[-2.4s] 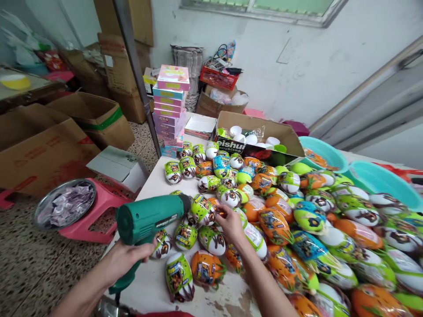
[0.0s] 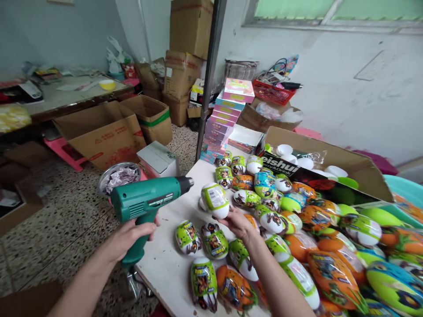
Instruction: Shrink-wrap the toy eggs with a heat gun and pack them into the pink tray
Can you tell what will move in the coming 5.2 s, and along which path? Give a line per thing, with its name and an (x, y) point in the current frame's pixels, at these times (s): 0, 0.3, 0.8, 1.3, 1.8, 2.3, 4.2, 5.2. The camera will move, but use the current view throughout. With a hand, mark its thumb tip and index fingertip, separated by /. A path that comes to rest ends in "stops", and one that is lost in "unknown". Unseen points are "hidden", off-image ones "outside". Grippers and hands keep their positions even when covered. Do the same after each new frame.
green heat gun: (144, 201) (148, 210) (151, 209) (169, 206) (178, 216) (162, 233) hidden (188, 228)
green and white toy egg: (223, 176) (223, 176) (223, 176) (225, 175) (225, 201) (231, 213) hidden hidden
blue and green toy egg: (265, 182) (265, 182) (265, 182) (265, 182) (265, 182) (265, 182) (263, 198) (249, 222)
left hand: (156, 230)/(157, 231) (153, 244)/(154, 244) (160, 228)/(161, 231) (178, 222)/(178, 227) (182, 239)/(184, 236) (168, 264)/(173, 262) unknown
right hand: (219, 213)/(219, 207) (214, 213)/(214, 208) (213, 206)/(213, 204) (234, 182)/(235, 180) (243, 201)/(237, 193) (236, 226)/(236, 222) (284, 210)/(281, 202) (259, 232)/(261, 225)

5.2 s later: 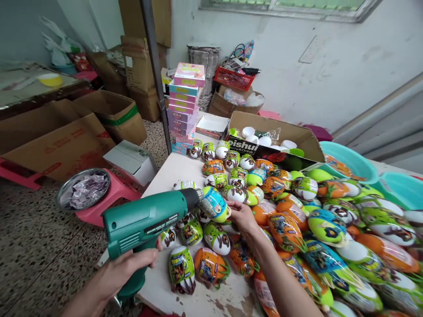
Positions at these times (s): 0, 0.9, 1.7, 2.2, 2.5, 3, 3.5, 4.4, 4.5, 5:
green heat gun: (145, 224) (157, 178) (167, 188) (176, 196) (178, 203) (179, 189) (181, 191) (185, 193) (187, 193) (182, 183)
blue and green toy egg: (215, 203) (192, 170) stops
green and white toy egg: (235, 195) (235, 195) (238, 198) (229, 206) (233, 199) (226, 217) (225, 231) stops
small green and white toy egg: (216, 180) (216, 180) (216, 180) (216, 180) (216, 180) (216, 180) (216, 180) (227, 182) (228, 182) (228, 189)
left hand: (156, 251)/(158, 257) (170, 194)/(167, 195) unknown
right hand: (222, 210)/(225, 204) (201, 173)/(199, 170) (251, 200)/(247, 195) (246, 203)/(244, 199) (247, 199)/(245, 195) (243, 213)/(240, 207) (252, 194)/(249, 190) (232, 175)/(235, 173) (233, 176)/(237, 172) (236, 182)/(236, 183)

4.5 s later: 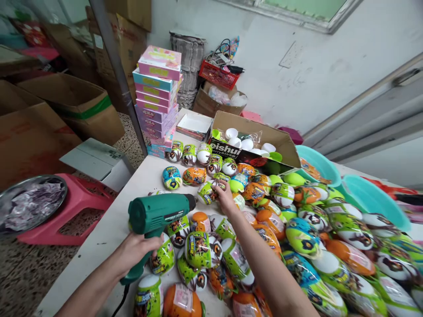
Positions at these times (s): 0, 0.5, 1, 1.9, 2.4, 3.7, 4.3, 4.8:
green heat gun: (156, 214) (149, 203) (152, 210) (143, 217) (134, 228) (152, 203) (172, 211) (149, 222)
small green and white toy egg: (208, 192) (207, 201) (203, 201) (207, 198) (207, 198) (207, 198) hidden hidden
orange carrot toy egg: (194, 176) (194, 176) (194, 176) (206, 182) (212, 197) (185, 198) stops
green and white toy egg: hidden (221, 183) (221, 183) (221, 183) (221, 183) (221, 184) (222, 195) (226, 223)
left hand: (163, 237)/(161, 245) (157, 230)/(157, 227) (160, 238)/(160, 235) (152, 236)/(147, 249) (143, 259)/(146, 257) (167, 225)/(164, 227) (179, 236)/(179, 240) (159, 261)/(164, 255)
right hand: (213, 186)/(218, 180) (217, 194)/(216, 193) (215, 198)/(217, 197) (217, 184)/(219, 185) (224, 206)/(228, 206) (227, 194)/(230, 193) (240, 202)/(237, 194) (243, 219)/(238, 211)

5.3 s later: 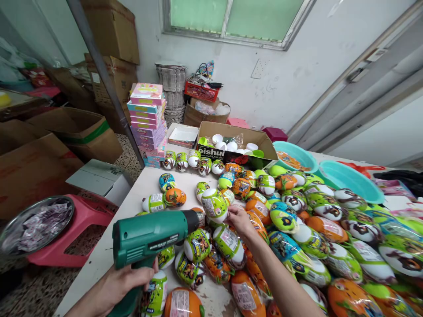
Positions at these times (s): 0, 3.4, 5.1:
green heat gun: (151, 237) (165, 210) (195, 210)
small blue and green toy egg: (227, 180) (205, 198) (208, 196)
left hand: (154, 267)/(158, 268) (175, 224)/(173, 227) (204, 226)/(197, 225)
right hand: (220, 213)/(221, 211) (216, 199)/(212, 200) (242, 205)/(242, 196)

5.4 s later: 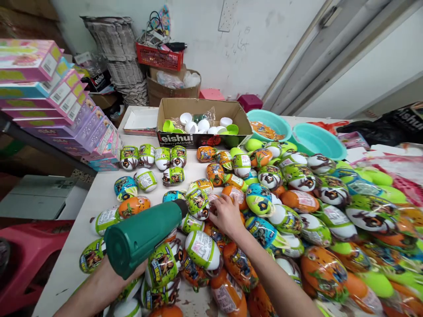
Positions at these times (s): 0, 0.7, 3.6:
green heat gun: (142, 235) (114, 255) (137, 198)
green and white toy egg: (198, 203) (213, 199) (197, 203)
orange carrot toy egg: (215, 173) (215, 173) (206, 188)
left hand: (148, 256)/(146, 248) (128, 286)/(135, 284) (150, 226)/(151, 229)
right hand: (212, 211)/(212, 205) (224, 208)/(224, 201) (225, 182)/(222, 178)

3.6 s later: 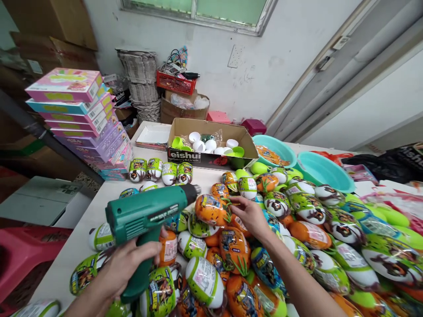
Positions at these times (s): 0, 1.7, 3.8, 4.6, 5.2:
green heat gun: (147, 214) (114, 270) hidden (119, 229) (117, 238)
orange carrot toy egg: (211, 210) (234, 196) stops
green and white toy egg: (185, 173) (214, 242) hidden hidden hidden
green and white toy egg: (170, 173) (170, 173) (177, 197) (181, 198) (204, 202)
left hand: (158, 247)/(157, 250) (128, 312)/(129, 309) unknown
right hand: (233, 206)/(229, 201) (237, 230)/(228, 223) (183, 210)/(186, 185) (196, 202)/(192, 198) (211, 214)/(213, 210)

